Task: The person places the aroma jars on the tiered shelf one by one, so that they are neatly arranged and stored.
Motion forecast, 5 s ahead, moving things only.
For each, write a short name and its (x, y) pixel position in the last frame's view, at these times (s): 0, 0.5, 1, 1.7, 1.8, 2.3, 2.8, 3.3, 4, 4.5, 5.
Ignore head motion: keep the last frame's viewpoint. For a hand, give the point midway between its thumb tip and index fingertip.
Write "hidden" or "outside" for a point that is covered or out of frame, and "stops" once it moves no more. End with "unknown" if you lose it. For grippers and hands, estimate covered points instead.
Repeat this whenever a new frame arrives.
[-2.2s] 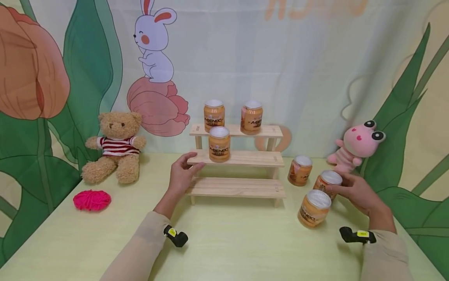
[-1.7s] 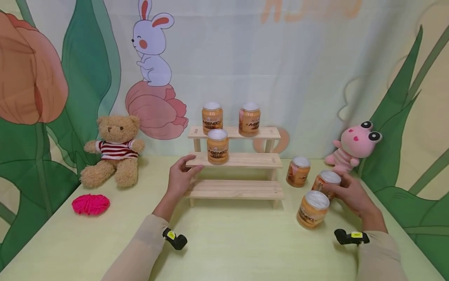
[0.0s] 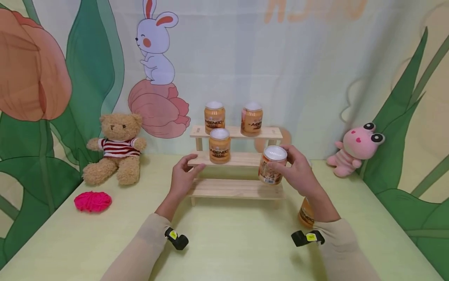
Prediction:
orange aroma jar with white lid: (272, 165) (261, 154) (254, 149) stops
orange aroma jar with white lid: (307, 213) (307, 213) (307, 213) (307, 213) (307, 213) (307, 213) (307, 213) (307, 213) (314, 211) (314, 210) (310, 196)
right hand: (267, 154) (258, 144) (252, 141) (250, 139) (250, 139) (264, 143) (281, 148) (299, 157) (308, 193) (305, 198) (302, 185)

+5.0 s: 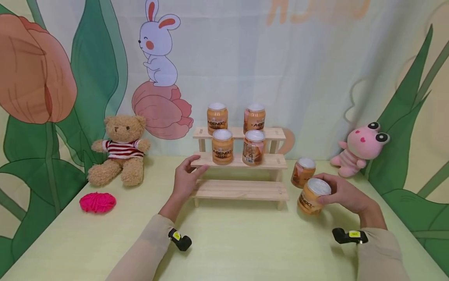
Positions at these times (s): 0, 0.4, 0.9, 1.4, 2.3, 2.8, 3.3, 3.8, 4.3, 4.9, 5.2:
orange aroma jar with white lid: (314, 197) (311, 185) (297, 179) (276, 177) (237, 178) (232, 179) (226, 179) stops
right hand: (306, 186) (304, 175) (290, 168) (269, 167) (231, 168) (227, 171) (222, 170) (221, 171) (220, 168) (238, 165) (251, 162)

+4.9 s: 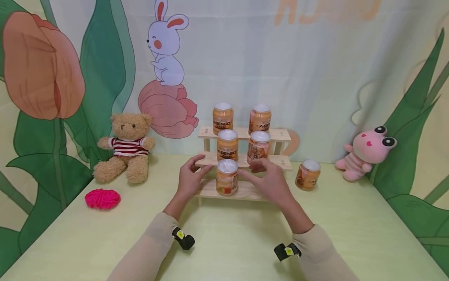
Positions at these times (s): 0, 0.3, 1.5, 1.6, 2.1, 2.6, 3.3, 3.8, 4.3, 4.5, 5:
orange aroma jar with white lid: (307, 175) (307, 175) (307, 175) (307, 175) (307, 175) (307, 176) (306, 176) (308, 174) (311, 159) (310, 158) (301, 160)
right hand: (243, 165) (256, 163) (308, 161) (309, 162) (307, 164) (303, 165) (304, 163) (307, 159) (310, 146) (308, 144) (297, 147)

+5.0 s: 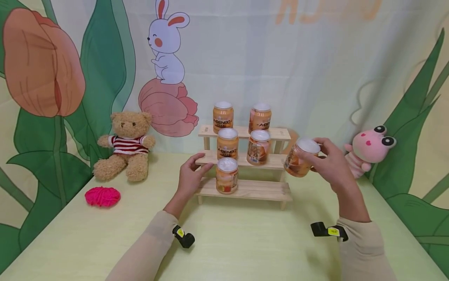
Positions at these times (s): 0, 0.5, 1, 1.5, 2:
orange aroma jar with white lid: (301, 158) (280, 171) (269, 179) (266, 179) (263, 178)
right hand: (297, 146) (275, 160) (266, 168) (262, 169) (260, 168)

